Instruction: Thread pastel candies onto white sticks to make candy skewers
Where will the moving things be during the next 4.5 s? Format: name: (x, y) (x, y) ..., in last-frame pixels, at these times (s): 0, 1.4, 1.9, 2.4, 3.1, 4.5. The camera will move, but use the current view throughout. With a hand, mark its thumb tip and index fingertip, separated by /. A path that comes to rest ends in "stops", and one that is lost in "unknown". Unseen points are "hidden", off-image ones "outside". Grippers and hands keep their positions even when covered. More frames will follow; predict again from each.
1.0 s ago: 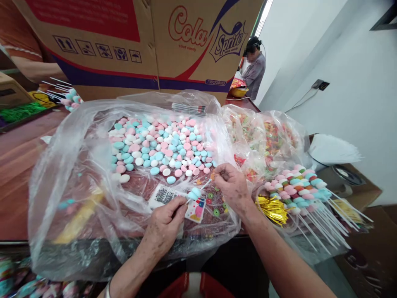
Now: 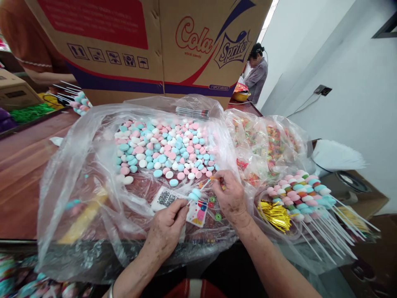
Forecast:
white stick with pastel candies: (196, 194) (183, 189) (181, 188) (180, 187) (190, 189) (189, 190)
orange ring candy: (212, 178) (186, 181) (184, 180) (183, 179) (194, 183) (193, 184)
white round candy: hidden hidden hidden hidden (204, 170) (194, 179)
pink round candy: hidden hidden hidden hidden (206, 166) (196, 175)
left hand: (187, 208)/(190, 211) (181, 202)/(180, 215) unknown
right hand: (219, 181)/(213, 180) (202, 174)/(199, 171) (204, 176)/(198, 174) (191, 179)/(185, 178) (206, 168)/(207, 167) (200, 180)/(192, 173)

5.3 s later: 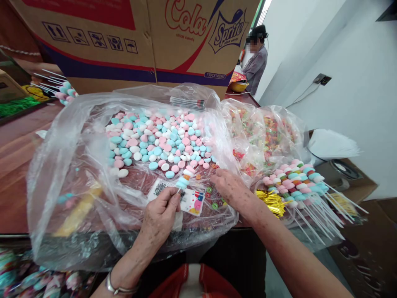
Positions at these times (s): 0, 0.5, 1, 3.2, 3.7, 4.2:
white stick with pastel candies: (184, 181) (184, 181) (190, 184) hidden (169, 178) (173, 177)
orange ring candy: (186, 177) (188, 177) (192, 182) hidden (170, 176) (173, 176)
white round candy: (188, 173) (189, 174) (195, 178) hidden (171, 172) (175, 172)
pink round candy: (190, 170) (191, 169) (197, 175) hidden (172, 168) (176, 168)
green ring candy: hidden hidden (210, 167) hidden (175, 163) (180, 163)
right hand: (217, 184)/(212, 187) (208, 184)/(203, 181) (209, 168)/(209, 168) (185, 168)/(180, 168) stops

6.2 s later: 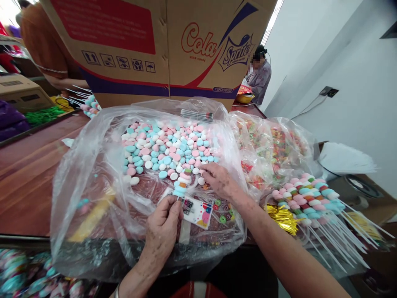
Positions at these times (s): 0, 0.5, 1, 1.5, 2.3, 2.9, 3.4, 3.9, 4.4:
white stick with pastel candies: hidden (183, 187) (194, 190) (195, 190) (193, 190) (206, 182) (303, 174) (321, 200) hidden
orange ring candy: hidden (184, 185) (194, 190) (195, 190) (193, 191) (205, 184) (301, 180) hidden hidden
white round candy: hidden (186, 181) (196, 185) (197, 186) (195, 187) (206, 180) (303, 175) hidden hidden
pink round candy: hidden (188, 177) (199, 182) (200, 182) (197, 183) (208, 176) (304, 169) hidden hidden
green ring candy: hidden (190, 173) (203, 178) (203, 178) (207, 175) (210, 173) (307, 165) hidden hidden
white round candy: hidden hidden (209, 171) (207, 174) (199, 179) (212, 169) (309, 160) hidden hidden
pink round candy: hidden hidden (212, 167) (210, 169) (201, 175) (214, 165) (311, 154) hidden hidden
right hand: (204, 173)/(199, 171) (200, 184)/(195, 185) (211, 170)/(206, 166) (209, 171)/(204, 165) (205, 182)/(196, 173) (208, 190)/(227, 157) (305, 178)/(299, 155) (327, 194)/(322, 184) (293, 200)/(290, 188)

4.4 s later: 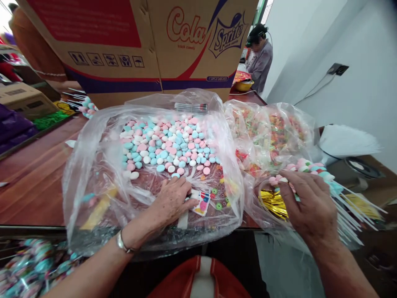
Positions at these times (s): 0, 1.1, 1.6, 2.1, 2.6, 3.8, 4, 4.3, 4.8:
white stick with pastel candies: hidden hidden hidden hidden (316, 181) (262, 178) (259, 182) (256, 187) (248, 178)
orange ring candy: hidden hidden hidden hidden hidden (266, 179) (265, 183) (259, 188) (251, 178)
white round candy: hidden hidden hidden hidden hidden (261, 177) (259, 182) (254, 187) (247, 178)
pink round candy: hidden hidden hidden hidden hidden (256, 175) (253, 180) (249, 186) (242, 178)
green ring candy: hidden hidden hidden hidden hidden (250, 174) (247, 180) (244, 186) (237, 178)
white round candy: hidden hidden hidden hidden hidden (246, 173) (243, 179) (240, 186) (235, 179)
pink round candy: hidden hidden hidden hidden hidden (239, 172) (236, 176) (234, 186) (230, 178)
clear printed candy wrapper: (189, 199) (202, 183) (213, 183) (218, 186) (218, 178) (217, 184) (212, 183) (209, 189) (209, 180)
left hand: (194, 197)/(189, 196) (201, 181)/(197, 189) (218, 184)/(210, 189) (221, 185)/(216, 189) (222, 178)/(216, 184) (223, 183)/(219, 193) (219, 182)/(214, 190) (220, 188)/(214, 195) (221, 178)/(212, 184)
right hand: (281, 184)/(279, 173) (225, 196)/(225, 182) (224, 180)/(223, 186) (233, 179)/(231, 188) (334, 179)/(323, 176) (298, 191)/(287, 184) (298, 193)/(288, 186) (291, 192)/(280, 187) (281, 183)/(272, 182)

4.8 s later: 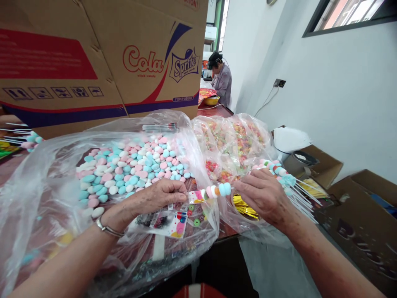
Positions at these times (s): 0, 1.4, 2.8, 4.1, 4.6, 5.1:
white stick with pastel candies: (215, 191) (205, 198) (186, 200) (186, 202) (193, 199) (192, 199)
orange ring candy: (217, 190) (208, 198) (188, 201) (187, 203) (193, 200) (192, 199)
white round candy: (213, 191) (204, 198) (184, 199) (185, 198) (191, 197) (191, 195)
pink round candy: (209, 192) (200, 198) (181, 196) (183, 195) (189, 194) hidden
green ring candy: (205, 194) (196, 197) hidden hidden hidden hidden
white round candy: (203, 195) (193, 197) hidden hidden hidden hidden
pink round candy: (198, 195) (188, 197) hidden hidden hidden hidden
clear printed candy wrapper: (179, 202) (177, 205) (170, 191) (178, 184) (180, 183) (185, 183)
left hand: (190, 197)/(182, 205) (188, 202)/(180, 205) (156, 171)/(160, 172) (188, 170)/(187, 175) (190, 172)/(188, 179) (196, 176)/(194, 183)
right hand: (240, 190)/(235, 190) (230, 197)/(227, 203) (206, 210)/(200, 215) (195, 220)/(196, 232) (208, 217)/(201, 223) (199, 217)/(195, 229)

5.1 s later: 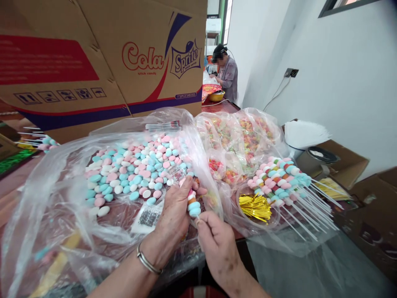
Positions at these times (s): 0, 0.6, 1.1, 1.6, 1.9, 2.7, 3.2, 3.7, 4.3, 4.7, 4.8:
left hand: (196, 176)/(195, 184) (194, 172)/(193, 184) (186, 171)/(195, 176) (175, 164)/(177, 167) (175, 164)/(177, 168) (188, 169)/(188, 173) (189, 169)/(187, 170) (192, 171)/(189, 176) (187, 169)/(188, 175) (198, 172)/(196, 179) (189, 167)/(190, 173)
right hand: (200, 220)/(196, 232) (206, 219)/(199, 227) (211, 220)/(204, 226) (205, 228)/(203, 242) (200, 226)/(202, 241) (201, 224)/(200, 238) (208, 225)/(200, 230) (200, 222)/(197, 234) (205, 230)/(198, 239) (206, 223)/(202, 231) (207, 225)/(202, 231)

